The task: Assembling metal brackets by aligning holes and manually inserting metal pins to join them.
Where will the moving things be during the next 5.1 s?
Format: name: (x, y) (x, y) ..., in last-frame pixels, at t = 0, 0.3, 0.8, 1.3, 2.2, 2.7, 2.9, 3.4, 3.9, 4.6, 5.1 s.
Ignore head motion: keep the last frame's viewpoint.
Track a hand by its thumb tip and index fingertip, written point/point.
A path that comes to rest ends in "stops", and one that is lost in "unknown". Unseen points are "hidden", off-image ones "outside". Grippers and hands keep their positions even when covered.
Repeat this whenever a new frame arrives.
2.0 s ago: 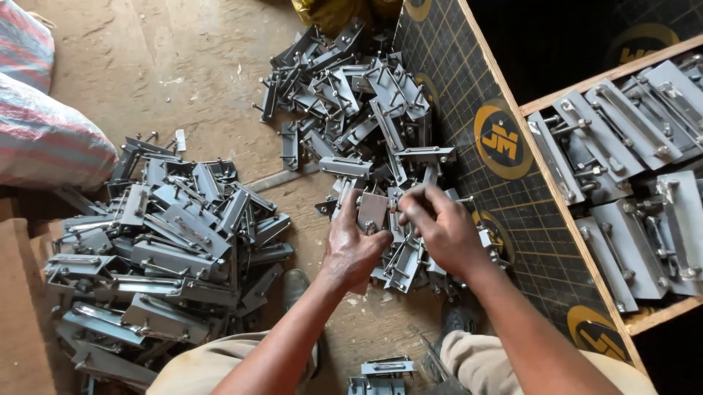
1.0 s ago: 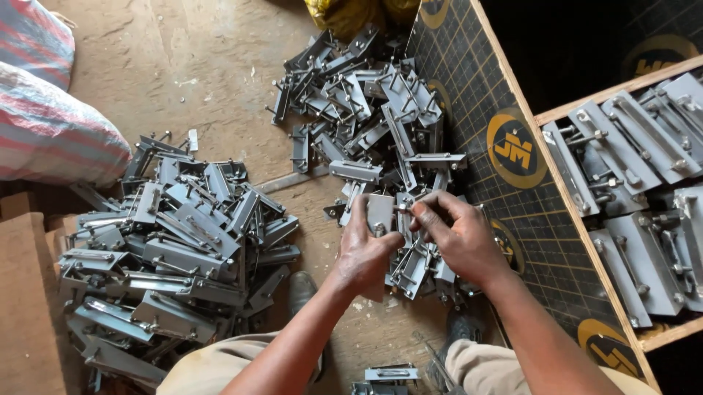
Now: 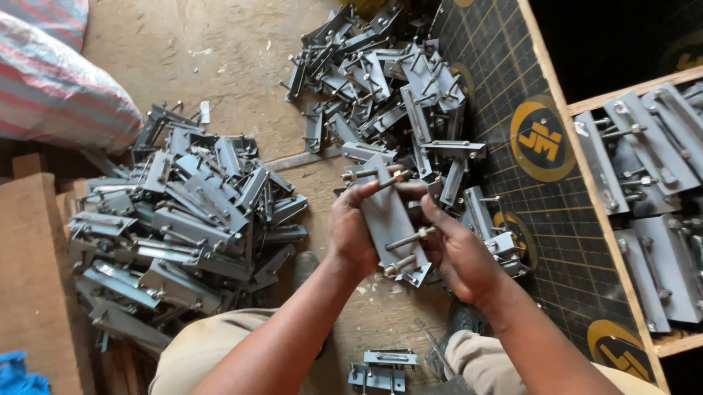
gray metal angle bracket with bolts: (388, 219) (399, 209) (409, 197) (279, 157) (156, 214) stops
gray metal angle bracket with bolts: (501, 248) (501, 248) (501, 248) (501, 248) (501, 248) (501, 248) (501, 248) (501, 248) (490, 264) (473, 228) (478, 266)
left hand: (376, 184)/(402, 164) (386, 179)/(392, 182) (373, 178)/(382, 191) (204, 154)/(214, 167) (210, 144)/(202, 160) (333, 146)/(333, 155) (366, 160)/(366, 167) (390, 173)/(390, 178) (416, 184)/(414, 188) (411, 206)/(444, 195) (441, 203)/(438, 201)
right hand: (422, 197)/(396, 209) (419, 210)/(400, 205) (428, 210)/(412, 190) (338, 181)/(306, 180) (238, 240)/(238, 222) (389, 241)/(390, 230) (431, 212)/(430, 206) (467, 245)/(472, 227) (487, 240)/(495, 245) (495, 266)/(498, 242) (471, 262)/(469, 262)

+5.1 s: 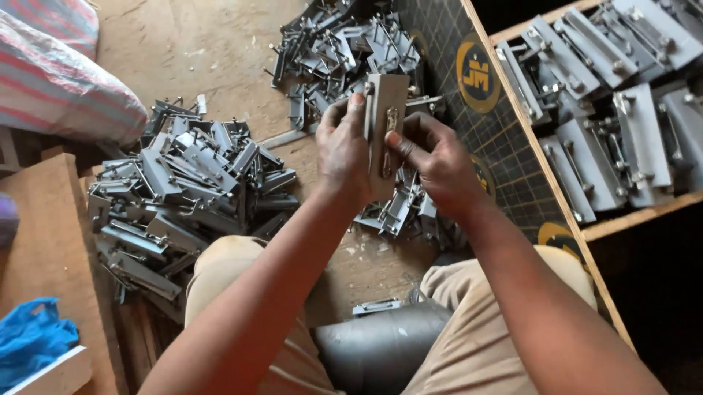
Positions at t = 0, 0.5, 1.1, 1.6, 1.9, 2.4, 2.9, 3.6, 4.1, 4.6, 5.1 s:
gray metal angle bracket with bolts: (386, 134) (363, 112) (361, 128) (360, 122) (357, 129) (359, 135) stops
left hand: (356, 93)/(363, 102) (395, 102)/(374, 120) (365, 117)/(359, 116) (373, 103)/(372, 115) (369, 109)/(372, 120) (373, 117)/(375, 127) (372, 120)/(377, 132) (374, 121)/(377, 134) (374, 121)/(377, 134) (376, 122)/(379, 134) (368, 117)/(373, 129)
right hand: (382, 134)/(386, 141) (385, 148)/(381, 132) (407, 102)/(406, 107) (393, 114)/(390, 111) (399, 106)/(392, 121) (385, 123)/(388, 122) (391, 123)/(389, 133) (386, 126)/(391, 138) (393, 117)/(398, 148) (388, 122)/(390, 139) (387, 122)/(389, 139)

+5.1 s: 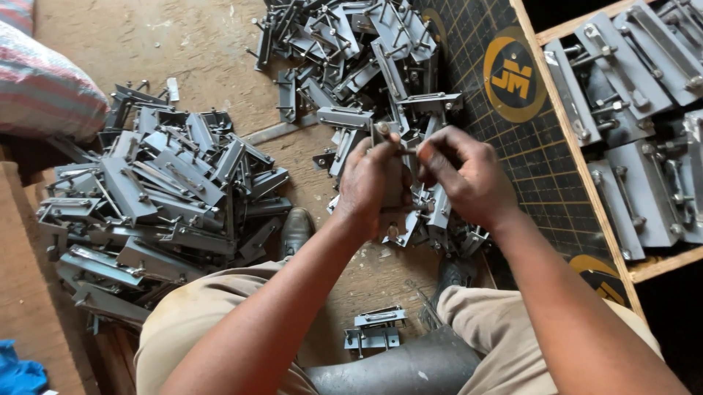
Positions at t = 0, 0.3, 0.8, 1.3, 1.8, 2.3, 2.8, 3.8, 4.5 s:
gray metal angle bracket with bolts: (390, 181) (367, 167) (371, 170) (371, 177) (368, 164) (369, 172) (362, 161) stops
left hand: (393, 136)/(396, 148) (359, 125)/(363, 136) (365, 130)/(374, 143) (369, 138)/(384, 150) (361, 113)/(367, 126) (373, 126)/(384, 145) (361, 111)/(362, 127) (367, 111)/(368, 122) (368, 113)/(368, 122)
right hand: (420, 148)/(418, 165) (402, 190)/(404, 176) (402, 179)/(409, 187) (398, 180)/(401, 186) (407, 164)/(417, 192) (397, 181)/(398, 175) (397, 171)/(393, 177) (406, 168)/(408, 186) (403, 166)/(405, 187)

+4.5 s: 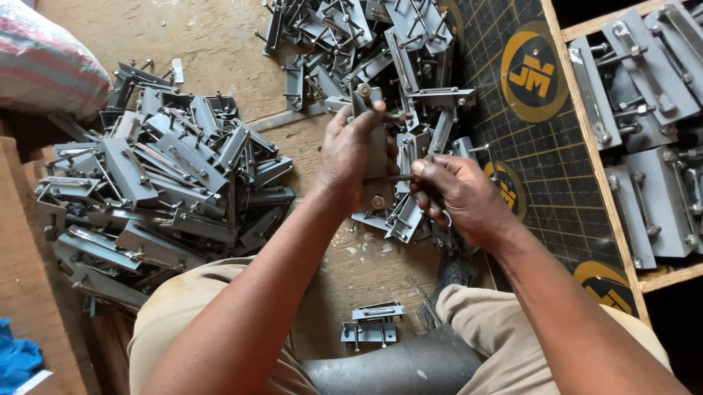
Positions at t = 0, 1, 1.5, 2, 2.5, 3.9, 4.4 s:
gray metal angle bracket with bolts: (375, 151) (371, 156) (371, 156) (373, 156) (369, 151) (370, 148) (352, 146)
small metal hex nut: hidden (419, 169) (421, 166) (424, 166) (430, 157) hidden (438, 155)
left hand: (379, 103)/(379, 113) (371, 114)/(376, 130) (373, 112)/(376, 127) (372, 110)/(379, 130) (369, 103)/(383, 121) (365, 99)/(379, 117) (333, 99)/(354, 110)
right hand: (414, 160)/(415, 183) (413, 176)/(415, 166) (416, 176)/(420, 160) (419, 169)/(418, 162) (442, 163)/(421, 146) (429, 155)/(431, 171) (435, 162)/(418, 136)

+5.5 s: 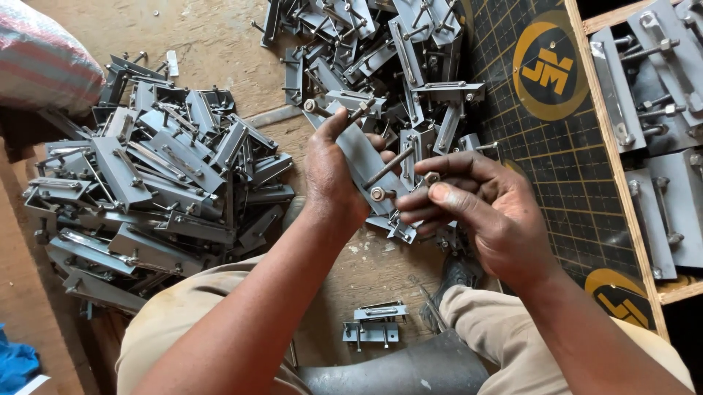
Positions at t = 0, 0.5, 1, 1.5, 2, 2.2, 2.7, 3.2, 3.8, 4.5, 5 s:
gray metal angle bracket with bolts: (361, 157) (381, 165) (382, 163) (386, 166) (374, 170) (372, 171) (372, 172) (378, 172) (383, 172) (382, 173) (388, 175)
small metal hex nut: (432, 178) (443, 176) (453, 174) (461, 173) (428, 172) (422, 177) (421, 183) (427, 192) hidden hidden hidden
left hand: (346, 112)/(373, 130) (370, 111)/(389, 121) (380, 114)/(374, 130) (383, 120)/(384, 127) (366, 120)/(368, 134) (367, 122)/(366, 136) (373, 124)/(366, 134) (383, 125)/(380, 135) (385, 125)/(386, 134) (388, 128)/(389, 135) (394, 127)/(393, 132)
right hand: (436, 186)/(416, 172) (470, 251)/(492, 266) (434, 195)/(438, 173) (452, 181)/(445, 162) (426, 181)/(419, 160) (421, 185)/(412, 162) (419, 185)/(406, 167) (431, 168)/(422, 212) (422, 182)/(425, 216) (415, 185)/(426, 221) (426, 172)/(431, 227)

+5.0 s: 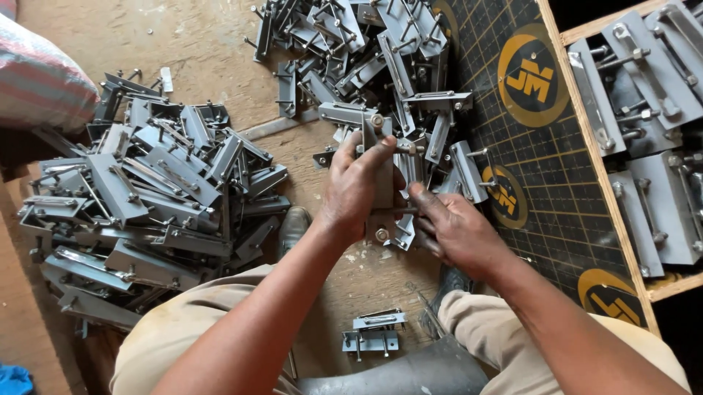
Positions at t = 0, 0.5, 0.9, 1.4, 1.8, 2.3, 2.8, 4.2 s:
gray metal angle bracket with bolts: (380, 182) (373, 181) (374, 180) (372, 178) (374, 185) (373, 174) (375, 181) (350, 168)
left hand: (383, 136)/(384, 140) (376, 135)/(375, 141) (374, 137)/(362, 142) (374, 132)/(376, 138) (389, 137)/(388, 155) (383, 132)/(384, 140) (381, 136)/(378, 148) (358, 136)/(343, 146)
right hand: (416, 178)/(423, 231) (411, 178)/(422, 226) (413, 192)/(414, 209) (410, 191)/(412, 211) (402, 214)/(410, 207) (412, 197)/(410, 227) (405, 197)/(413, 210) (376, 224)/(388, 209)

